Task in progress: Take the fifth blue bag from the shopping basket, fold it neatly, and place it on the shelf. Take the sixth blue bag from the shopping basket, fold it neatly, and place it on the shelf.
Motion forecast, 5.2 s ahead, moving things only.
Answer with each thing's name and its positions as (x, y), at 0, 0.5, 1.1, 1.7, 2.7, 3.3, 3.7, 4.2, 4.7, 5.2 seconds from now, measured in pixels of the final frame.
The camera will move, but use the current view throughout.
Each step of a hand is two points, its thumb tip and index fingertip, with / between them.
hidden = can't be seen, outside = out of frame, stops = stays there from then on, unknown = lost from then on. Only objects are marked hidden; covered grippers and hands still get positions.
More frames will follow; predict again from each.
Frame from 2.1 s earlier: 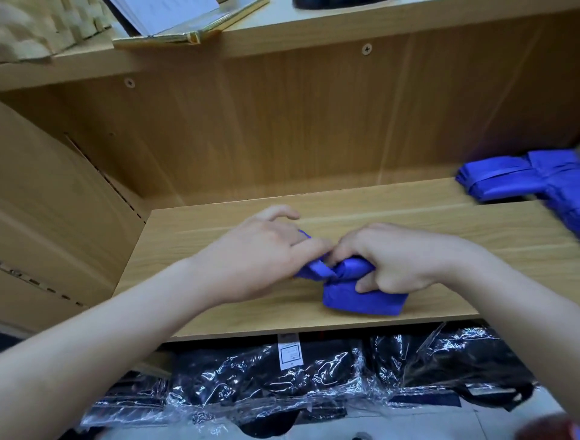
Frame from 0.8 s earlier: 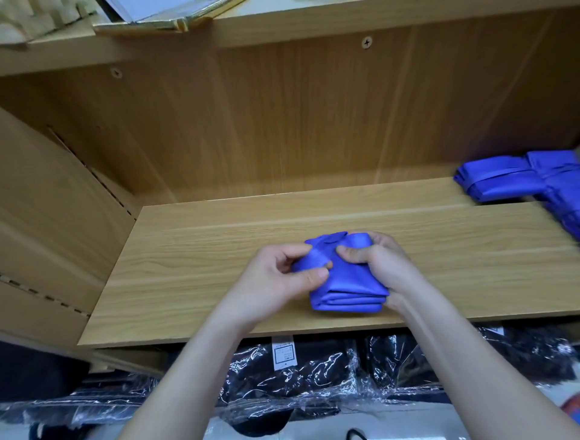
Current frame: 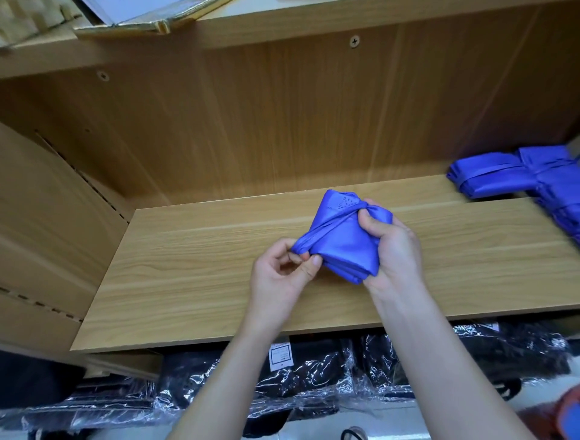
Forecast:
dark violet-blue fabric bag: (346, 236) (347, 236) (362, 240) (393, 235) (482, 224) (521, 212) (517, 205) stops
left hand: (323, 260)/(310, 255) (340, 258)/(334, 261) (364, 264)/(343, 235) (385, 212)/(373, 230) (478, 223)/(465, 202) (523, 243)/(520, 203) outside outside outside outside
right hand: (351, 212)/(357, 201) (358, 214)/(370, 203) (367, 216)/(377, 195) (406, 237)/(414, 203) (514, 280)/(527, 249) outside outside outside outside outside

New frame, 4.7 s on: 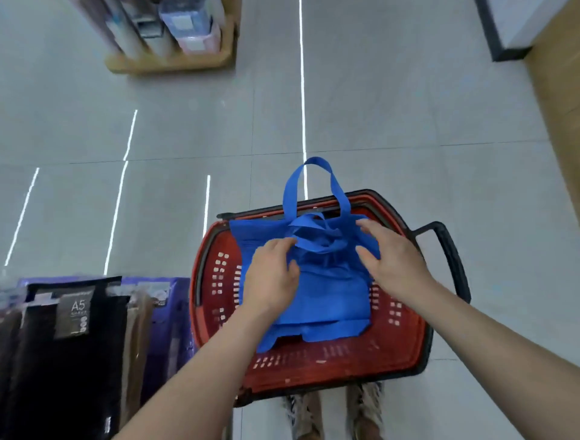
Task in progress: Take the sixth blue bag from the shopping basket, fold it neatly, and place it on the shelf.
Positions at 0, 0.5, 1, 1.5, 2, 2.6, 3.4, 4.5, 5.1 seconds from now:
bright blue fabric tote bag: (313, 281) (314, 255) (317, 256) (274, 204) hidden hidden hidden hidden hidden
left hand: (292, 259)/(294, 235) (299, 228)/(299, 221) (277, 215)/(270, 224) (262, 22)/(276, 51) unknown
right hand: (358, 247)/(358, 218) (355, 204)/(341, 191) (377, 143)/(394, 130) (283, 209)/(305, 144) unknown

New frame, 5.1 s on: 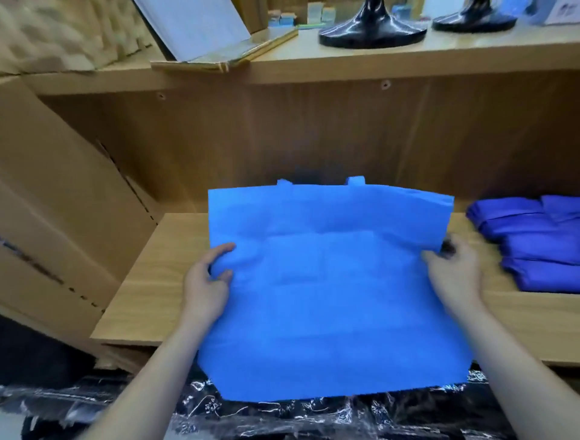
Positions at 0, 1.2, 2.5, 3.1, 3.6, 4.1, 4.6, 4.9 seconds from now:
bright blue fabric tote bag: (331, 290) (314, 275) (309, 268) (312, 283) (310, 289) (308, 291) (309, 295) (309, 290)
left hand: (228, 272)/(235, 247) (250, 348)/(258, 300) (226, 320)/(242, 297) (211, 342)/(228, 320) (214, 292)/(208, 299) (218, 295)/(199, 283) (224, 353)/(233, 296) (204, 320)/(216, 307)
right hand: (421, 255)/(419, 245) (392, 381)/(370, 310) (404, 319)/(376, 299) (421, 357)/(390, 328) (404, 286)/(421, 287) (405, 293)/(424, 272) (391, 355)/(391, 303) (406, 332)/(398, 313)

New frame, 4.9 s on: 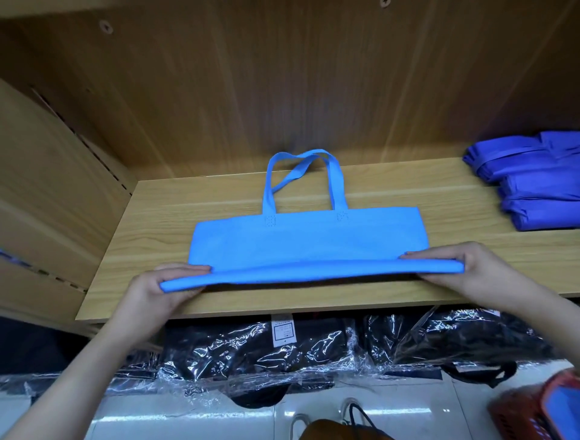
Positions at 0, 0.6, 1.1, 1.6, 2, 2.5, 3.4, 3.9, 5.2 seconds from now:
bright blue fabric tote bag: (308, 249) (308, 252) (323, 254) (307, 257) (303, 271) (307, 249) (319, 253) (328, 264) (336, 257)
left hand: (199, 291)/(211, 276) (202, 249)/(181, 278) (251, 270)/(247, 251) (260, 289)/(257, 269) (212, 362)/(239, 298) (295, 281)/(292, 277) (313, 292)/(289, 227) (325, 287)/(317, 244) (335, 327)/(337, 275)
right hand: (411, 282)/(402, 263) (412, 226)/(428, 239) (398, 231)/(426, 225) (295, 284)/(290, 240) (307, 299)/(293, 261) (314, 270)/(315, 258) (337, 260)/(354, 223) (315, 232)/(337, 208) (339, 214)/(352, 199)

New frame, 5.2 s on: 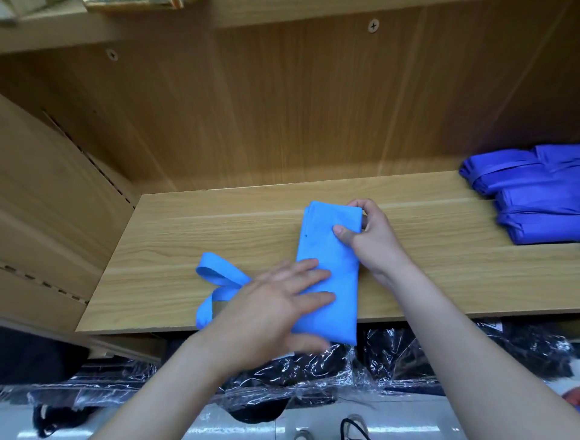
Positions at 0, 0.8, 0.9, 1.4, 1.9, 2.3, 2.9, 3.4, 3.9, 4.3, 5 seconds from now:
bright blue fabric tote bag: (330, 270) (325, 257) (326, 258) (323, 252) (320, 253) (334, 252) (346, 263) (352, 254) (363, 248) (370, 252) (335, 249)
left hand: (327, 341)/(330, 289) (319, 267)/(310, 271) (316, 261)/(303, 266) (321, 268)/(303, 243) (317, 265)/(314, 247) (337, 260)/(329, 239) (312, 287)/(307, 257) (218, 229)/(216, 216) (298, 322)/(298, 266) (265, 323)/(245, 316) (298, 244)/(289, 199)
right hand: (334, 228)/(345, 213) (330, 230)/(322, 231) (332, 218)/(318, 230) (323, 259)/(319, 239) (326, 264)/(331, 248) (347, 242)/(343, 233) (318, 247)/(341, 234) (332, 253)/(352, 232) (342, 251)/(353, 223) (346, 250)/(365, 229) (321, 264)/(318, 218)

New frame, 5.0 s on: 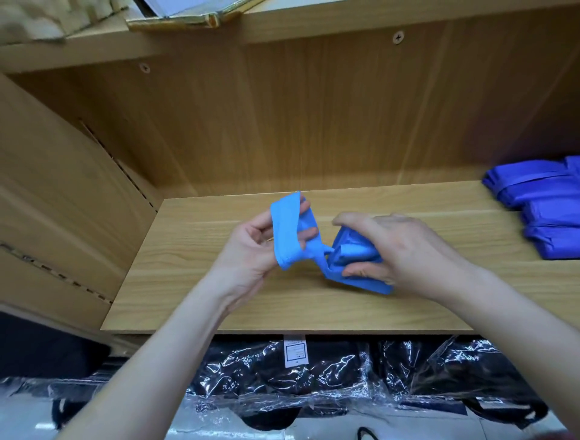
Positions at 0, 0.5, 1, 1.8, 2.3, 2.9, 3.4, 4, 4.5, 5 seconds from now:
bright blue fabric tote bag: (355, 259) (355, 289) (400, 298) (367, 301) (372, 296) (387, 326) (366, 272) (362, 294) (376, 260) (381, 242)
left hand: (319, 254)/(311, 208) (319, 254)/(323, 227) (314, 324)/(309, 295) unknown
right hand: (341, 274)/(338, 228) (334, 284)/(326, 267) (369, 292)/(351, 278) (362, 299)/(338, 226) (366, 295)/(355, 272) (376, 323)/(335, 292) (373, 267)/(343, 251) (353, 283)/(348, 262) (373, 245)/(373, 229) (384, 226)/(390, 213)

